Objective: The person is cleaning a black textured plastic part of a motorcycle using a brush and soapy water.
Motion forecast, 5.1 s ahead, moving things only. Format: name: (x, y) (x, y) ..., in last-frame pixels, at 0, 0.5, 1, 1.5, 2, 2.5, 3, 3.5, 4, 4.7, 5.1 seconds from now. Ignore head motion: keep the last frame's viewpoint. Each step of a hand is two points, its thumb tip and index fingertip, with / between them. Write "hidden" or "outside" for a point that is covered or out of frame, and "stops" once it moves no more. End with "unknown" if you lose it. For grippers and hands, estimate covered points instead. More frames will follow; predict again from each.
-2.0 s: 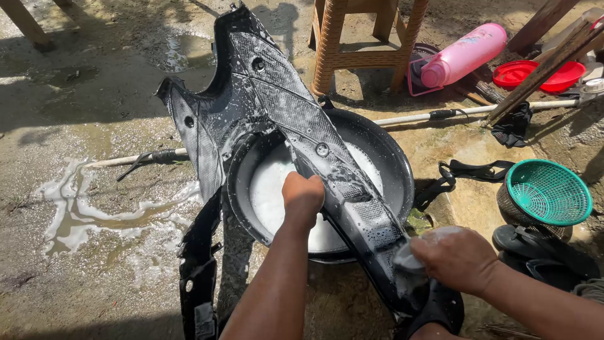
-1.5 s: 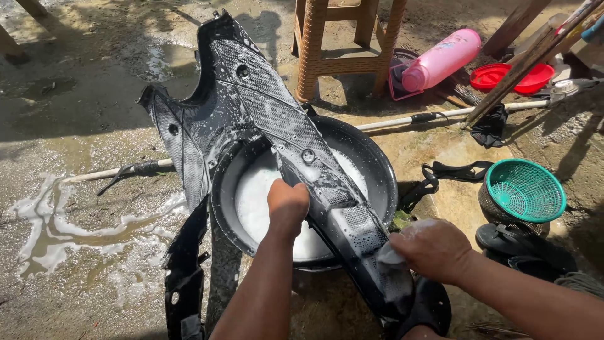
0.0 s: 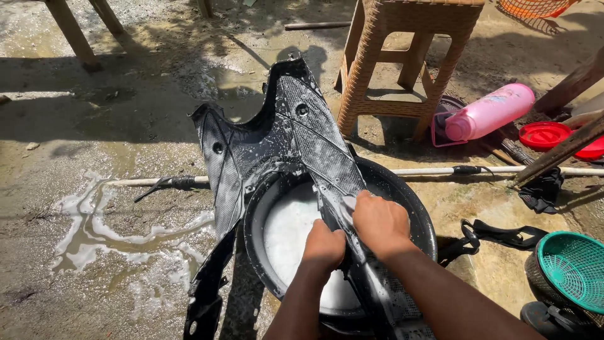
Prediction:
black plastic motorcycle floorboard panel: (293, 156) (283, 160) (289, 153) (290, 162) (290, 172) (290, 174) (292, 170) (275, 157) (289, 83) (308, 22) (305, 42)
white scrub brush: (353, 205) (294, 154) (338, 175) (351, 206) (377, 240) (395, 249) (443, 288) (442, 278) (441, 202) outside outside
left hand: (339, 232)/(330, 229) (336, 220)/(326, 195) (337, 216)/(328, 191) (335, 221)/(328, 194) (336, 229)/(333, 231) (346, 243)/(340, 239) (342, 251)/(340, 253) (300, 249)/(272, 234) (294, 207)/(282, 200) (311, 111)/(291, 109) (305, 125)/(283, 120)
right hand: (359, 213)/(369, 209) (299, 176)/(314, 161) (347, 200)/(355, 180) (351, 230)/(361, 212) (365, 259)/(378, 236) (376, 259)/(396, 247) (418, 279)/(433, 256) (422, 242)/(422, 238) (416, 188)/(416, 174) outside outside

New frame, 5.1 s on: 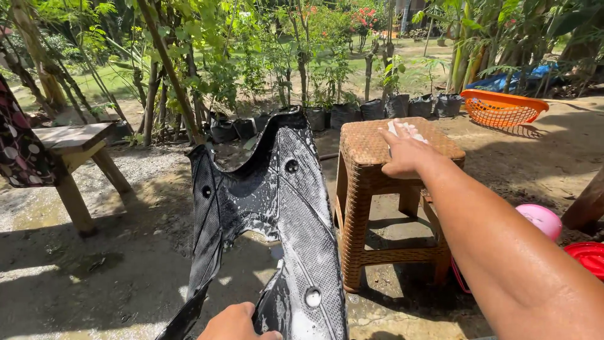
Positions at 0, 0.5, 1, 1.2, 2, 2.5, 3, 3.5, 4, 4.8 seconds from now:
black plastic motorcycle floorboard panel: (271, 222) (268, 229) (242, 243) (215, 266) (50, 301) (60, 277) (116, 265) (285, 278) (334, 292) (255, 333)
white scrub brush: (404, 134) (398, 140) (394, 158) stops
left hand: (273, 335)/(246, 323) outside/(246, 331) outside outside outside outside outside outside outside outside
right hand: (394, 162)/(382, 126) (418, 144)/(407, 132) (347, 299)/(350, 293) outside outside outside outside outside outside outside

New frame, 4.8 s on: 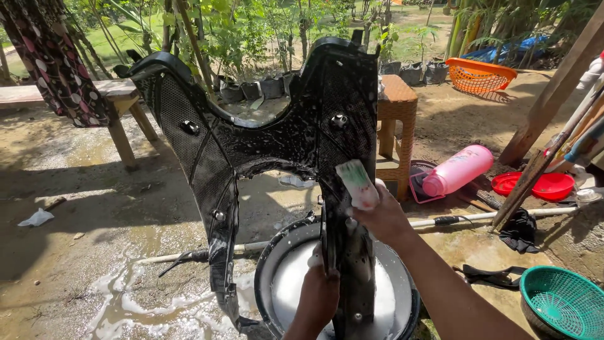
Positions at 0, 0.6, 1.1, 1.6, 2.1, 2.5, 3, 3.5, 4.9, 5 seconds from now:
black plastic motorcycle floorboard panel: (293, 156) (296, 150) (267, 165) (261, 169) (256, 181) (257, 185) (257, 184) (255, 192) (266, 189) (267, 189)
orange-handled paintbrush with green bristles: (362, 191) (372, 193) (350, 216) (328, 194) (355, 227) (355, 228) (357, 220) (355, 229) (334, 231) (336, 230)
left hand: (333, 271)/(330, 253) (321, 162)/(316, 166) (309, 170)/(305, 182) (302, 175)/(300, 177) (297, 179)/(291, 182) (295, 183)/(291, 181) (295, 186)/(296, 193) (296, 192)/(287, 217) (320, 192)/(319, 214) (326, 196)/(323, 213)
right hand: (354, 212)/(371, 190) (373, 211)/(379, 195) (354, 226)/(350, 209) (339, 217)/(348, 202) (354, 227)/(362, 227) (363, 235)/(361, 227) (367, 233)/(372, 229) (362, 232)/(369, 231) (336, 228)/(353, 232) (340, 229)/(360, 234)

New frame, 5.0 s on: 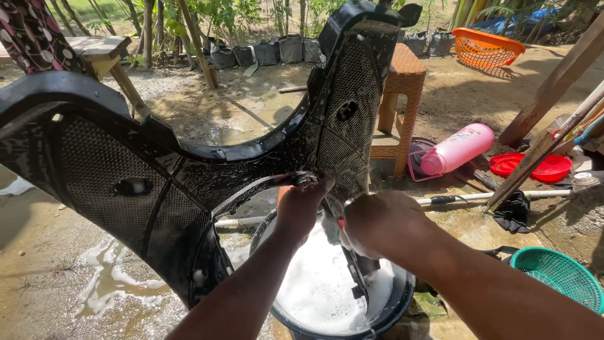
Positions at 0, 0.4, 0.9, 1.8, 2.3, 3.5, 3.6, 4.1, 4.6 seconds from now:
black plastic motorcycle floorboard panel: (262, 172) (260, 164) (225, 164) (206, 158) (182, 161) (201, 166) stops
orange-handled paintbrush with green bristles: (340, 224) (344, 210) (358, 263) (359, 283) (352, 289) (354, 236) (358, 240) (361, 231) (355, 233)
left hand: (329, 182)/(323, 199) (326, 182)/(323, 194) (293, 173)/(286, 179) (275, 173)/(269, 177) (243, 173)/(238, 178) (277, 186)/(254, 182) (275, 186)/(252, 181) (272, 187)/(258, 191) (275, 187)/(255, 189)
right hand: (345, 224)/(367, 229) (357, 239)/(375, 242) (370, 262)/(371, 254) (366, 291)/(368, 282) (364, 296)/(364, 291) (364, 236)/(352, 233) (372, 234)/(360, 229) (358, 233)/(357, 232) (356, 235)/(353, 235)

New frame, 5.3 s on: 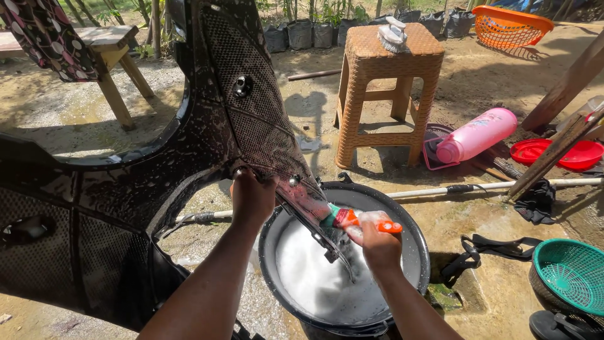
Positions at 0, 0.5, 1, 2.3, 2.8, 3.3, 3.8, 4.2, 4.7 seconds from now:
black plastic motorcycle floorboard panel: (198, 161) (208, 163) (205, 160) (204, 157) (210, 164) (208, 160) (209, 158) (209, 161) (201, 160)
orange-handled paintbrush with green bristles: (357, 221) (358, 223) (353, 228) (361, 248) (357, 234) (365, 245) (379, 250) (376, 264) (373, 259)
left hand: (276, 178)/(257, 180) (281, 181)/(265, 186) (281, 179)/(265, 182) (281, 177)/(269, 183) (282, 182)/(270, 187) (280, 182)/(266, 184) (280, 182)/(268, 187) (280, 185)/(268, 191) (274, 181)/(266, 185)
right hand: (356, 227)/(360, 221) (362, 224)/(357, 228) (349, 239)/(346, 242) (361, 244)/(358, 253) (354, 231)/(351, 239) (372, 241)/(369, 242) (387, 250)/(381, 254) (381, 256)/(377, 264) (379, 250)/(377, 249)

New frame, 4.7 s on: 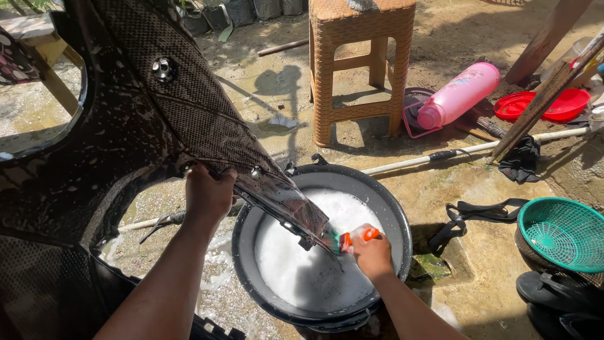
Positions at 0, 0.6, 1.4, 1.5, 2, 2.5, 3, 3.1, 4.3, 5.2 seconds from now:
black plastic motorcycle floorboard panel: (143, 156) (114, 166) (86, 183) (88, 182) (99, 179) (97, 179) (108, 181) (105, 175) (121, 172) (142, 162)
orange-handled paintbrush with green bristles: (353, 240) (352, 251) (337, 244) (333, 232) (353, 247) (312, 203) (320, 199) (324, 188) (349, 226) (310, 155)
left hand: (234, 171)/(226, 176) (210, 177)/(202, 184) (188, 186)/(182, 196) (191, 184)/(182, 194) (201, 181)/(194, 194) (201, 181)/(191, 192) (209, 183)/(200, 195) (213, 184)/(205, 199) (221, 186)/(213, 200) (234, 179)/(223, 178)
right hand: (358, 230)/(356, 230) (354, 245)/(359, 239) (336, 231)/(333, 237) (337, 230)/(335, 237) (355, 236)/(354, 239) (312, 194)/(316, 191) (320, 198)/(319, 197) (321, 196)/(323, 195) (340, 226)/(341, 227) (289, 154)/(294, 139)

